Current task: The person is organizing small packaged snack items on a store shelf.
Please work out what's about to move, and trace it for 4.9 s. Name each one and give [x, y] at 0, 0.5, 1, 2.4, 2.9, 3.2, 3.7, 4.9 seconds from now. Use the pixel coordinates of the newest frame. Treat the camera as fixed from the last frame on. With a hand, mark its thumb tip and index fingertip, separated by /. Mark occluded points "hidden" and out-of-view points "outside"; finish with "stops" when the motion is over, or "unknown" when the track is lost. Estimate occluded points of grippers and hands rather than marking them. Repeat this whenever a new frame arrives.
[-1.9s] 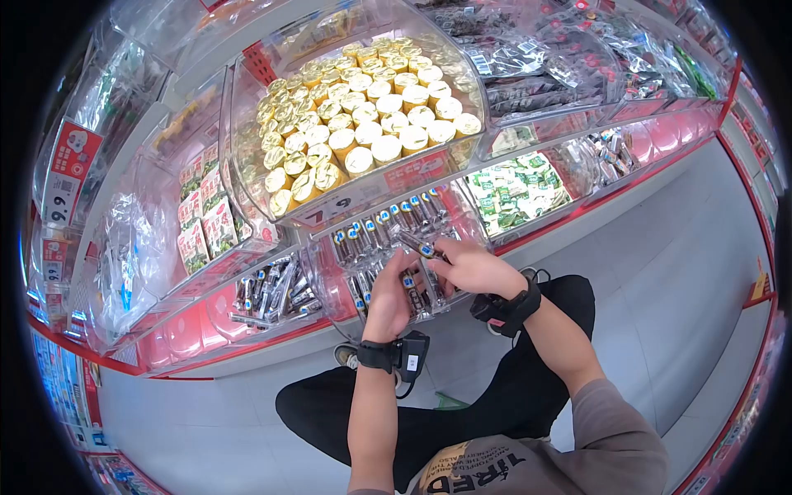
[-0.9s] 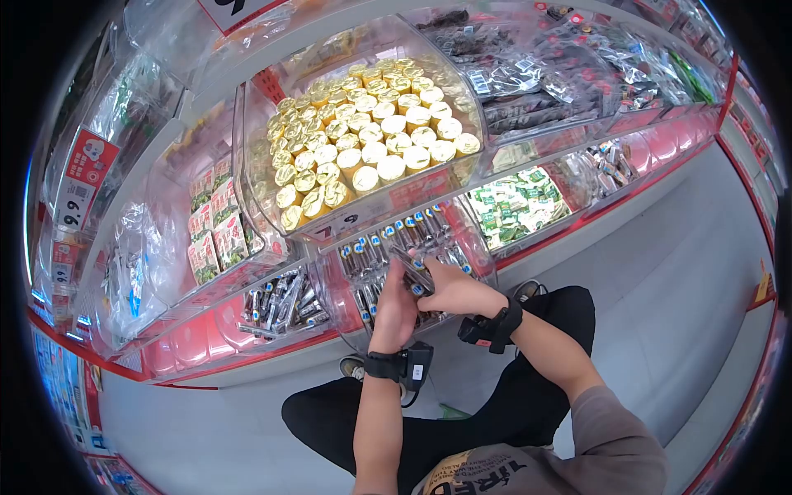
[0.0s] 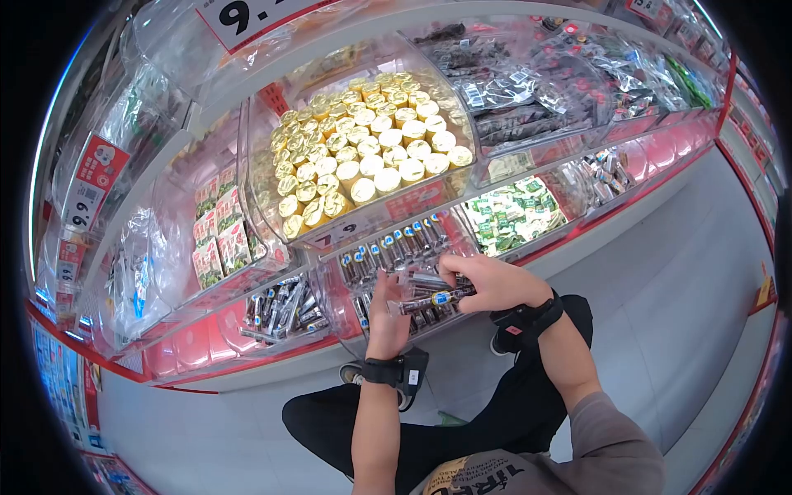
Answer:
brown snack stick with blue label: [436, 298] [437, 305] [405, 289] [430, 290] [418, 271] [414, 267] [436, 253] [439, 286]
brown snack stick with blue label: [424, 280] [421, 296] [415, 269] [444, 291] [403, 280] [394, 280] [396, 275] [388, 278]
left hand: [376, 272]/[411, 267] [402, 284]/[435, 278] [395, 292]/[398, 266] [415, 290]/[426, 280] [406, 289]/[408, 271] [404, 285]/[401, 267] [390, 279]/[387, 266] [381, 280]/[379, 269]
right hand: [466, 307]/[458, 283] [458, 302]/[447, 276] [442, 266]/[437, 246] [459, 262]/[456, 259] [439, 251]/[434, 228] [412, 279]/[427, 282] [429, 261]/[439, 260] [450, 297]/[450, 289]

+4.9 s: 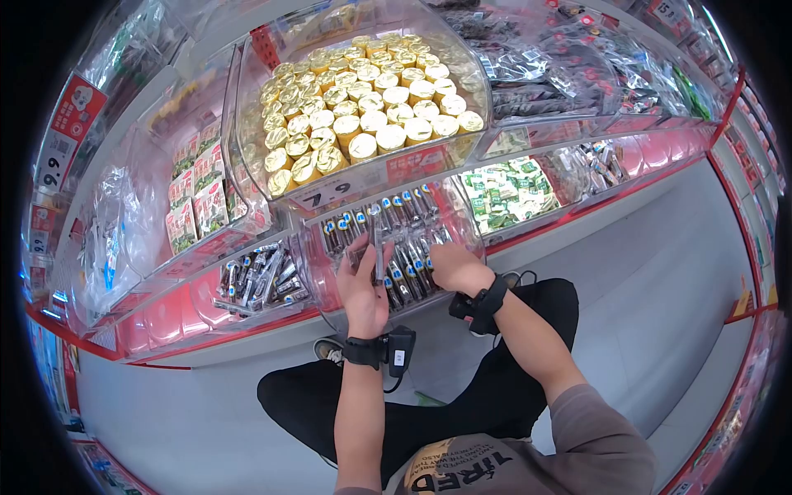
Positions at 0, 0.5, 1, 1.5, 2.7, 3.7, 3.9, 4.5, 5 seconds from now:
brown snack stick with blue label: [377, 247] [378, 245] [415, 244] [424, 226] [426, 258] hidden hidden hidden hidden
brown snack stick with blue label: [359, 254] [359, 252] [398, 252] [381, 247] [386, 253] [406, 238] [413, 245] hidden hidden
left hand: [370, 249]/[367, 238] [370, 249]/[369, 237] [406, 259]/[403, 235] [380, 253]/[372, 235] [387, 254]/[382, 235] [408, 266]/[400, 231] [409, 267]/[406, 234] [430, 274]/[438, 258] [428, 277]/[438, 258]
right hand: [439, 272]/[439, 264] [436, 263]/[437, 257] [422, 223]/[421, 233] [419, 225]/[430, 218] [435, 267]/[435, 264] [410, 252]/[414, 256] [414, 246]/[418, 248] [439, 263]/[439, 261] [437, 266]/[438, 261]

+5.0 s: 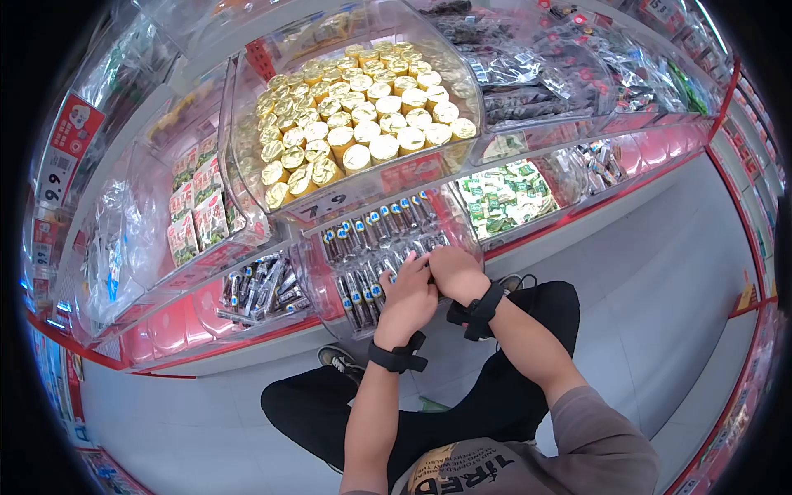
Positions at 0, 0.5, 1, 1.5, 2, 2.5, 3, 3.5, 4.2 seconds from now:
bunch of wrapped brown snack sticks: hidden hidden hidden [271, 277] [271, 277] [283, 280] [269, 285] [359, 300] [382, 265]
left hand: [427, 284]/[436, 264] [427, 286]/[435, 268] [419, 282]/[427, 268] [269, 295]/[257, 285] [289, 310]/[276, 283] [296, 303]/[283, 281] [275, 294]/[265, 290] [370, 307]/[357, 287] [375, 259]/[383, 255]
right hand: [436, 272]/[437, 268] [435, 268]/[437, 261] [435, 270]/[434, 258] [437, 263]/[432, 252] [434, 264]/[432, 256] [429, 268]/[432, 257] [430, 268]/[432, 253] [414, 268]/[418, 265] [432, 284]/[438, 274]

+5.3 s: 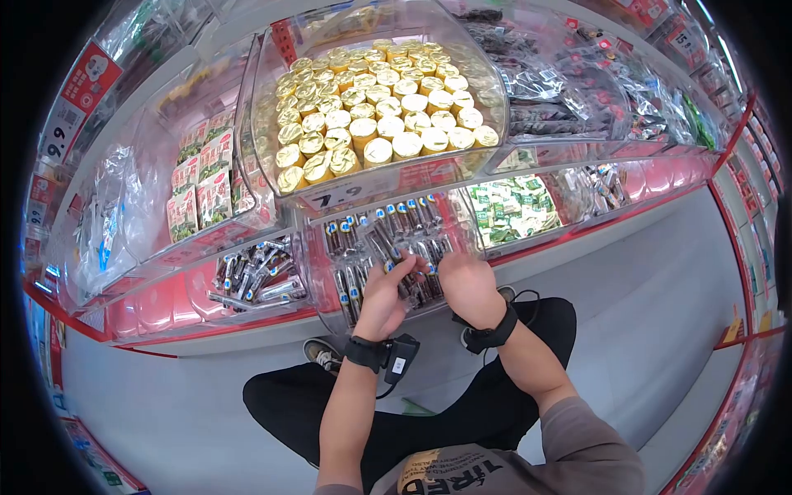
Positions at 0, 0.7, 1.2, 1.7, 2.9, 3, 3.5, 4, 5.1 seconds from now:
bunch of wrapped brown snack sticks: [391, 259] [445, 278] [514, 243] [501, 245] [497, 244] [497, 243] [516, 241] [506, 238] [470, 240]
left hand: [409, 260]/[409, 256] [470, 297]/[471, 295] [436, 281]/[437, 269] [464, 281]/[453, 273] [431, 273]/[449, 265] [429, 275]/[449, 266] [423, 275]/[448, 265] [442, 281]/[445, 263] [463, 277]/[457, 270]
right hand: [449, 276]/[450, 272] [435, 280]/[436, 249] [500, 221]/[505, 219] [483, 231]/[499, 223] [482, 234]/[498, 224] [482, 233]/[498, 225] [500, 226]/[511, 220] [491, 228]/[494, 219] [461, 237]/[465, 213]

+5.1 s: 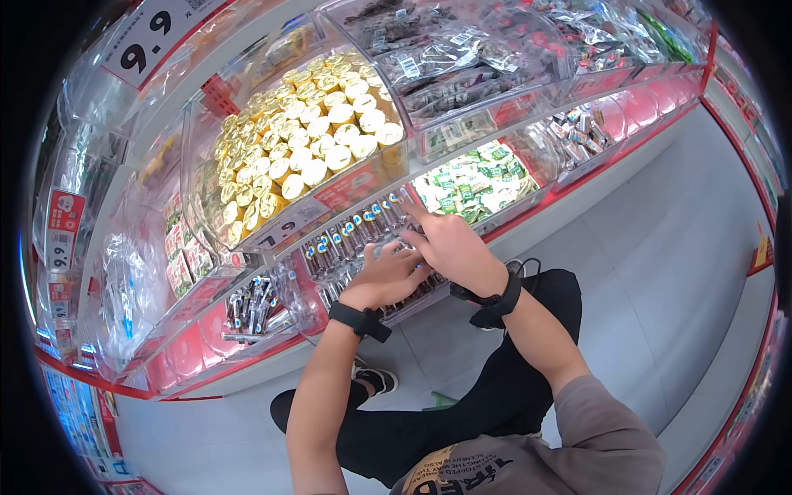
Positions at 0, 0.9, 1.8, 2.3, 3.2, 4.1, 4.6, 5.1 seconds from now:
bunch of wrapped brown snack sticks: [416, 238] [444, 212] [455, 206] [452, 208] [449, 208] [442, 204] [403, 243] [392, 249]
left hand: [428, 273]/[427, 266] [416, 270]/[419, 264] [419, 243]/[405, 220] [417, 244]/[407, 223] [411, 223]/[411, 227] [407, 233]/[402, 230] [396, 259]/[398, 255] [404, 263]/[403, 253]
right hand: [407, 237]/[408, 211] [440, 189]/[440, 181] [454, 178]/[456, 174] [450, 181]/[452, 178] [446, 185]/[448, 180] [436, 202]/[441, 183] [403, 260]/[397, 232] [418, 271]/[408, 240]

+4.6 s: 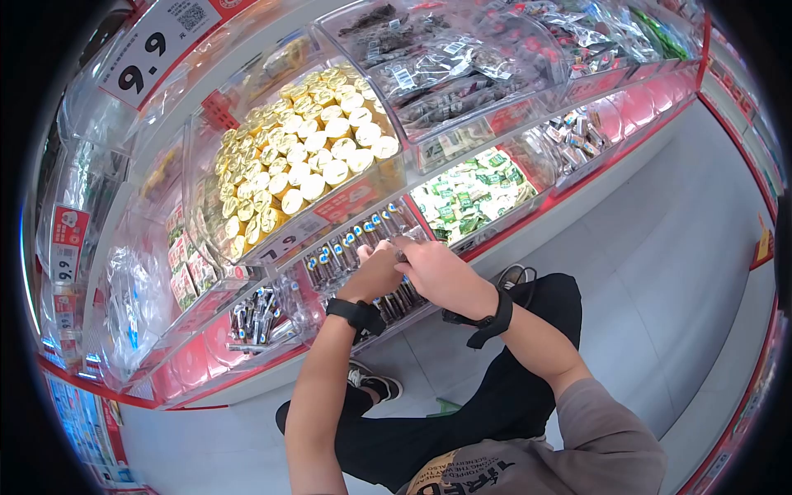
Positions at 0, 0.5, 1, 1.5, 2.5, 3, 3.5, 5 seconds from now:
bunch of wrapped brown snack sticks: [402, 254] [392, 259] [415, 257] [414, 255] [399, 246] [404, 253] [424, 251] [413, 267]
left hand: [397, 269]/[399, 264] [404, 273]/[403, 262] [406, 244]/[395, 246] [413, 255]/[400, 256] [409, 273]/[413, 260] [416, 305]/[422, 284] [403, 276]/[414, 259] [407, 249]/[406, 256]
right hand: [402, 270]/[396, 243] [418, 281]/[407, 250] [426, 297]/[424, 290] [423, 298]/[423, 295] [401, 273]/[384, 249] [401, 273]/[395, 259] [416, 245]/[432, 237] [417, 295]/[418, 295]

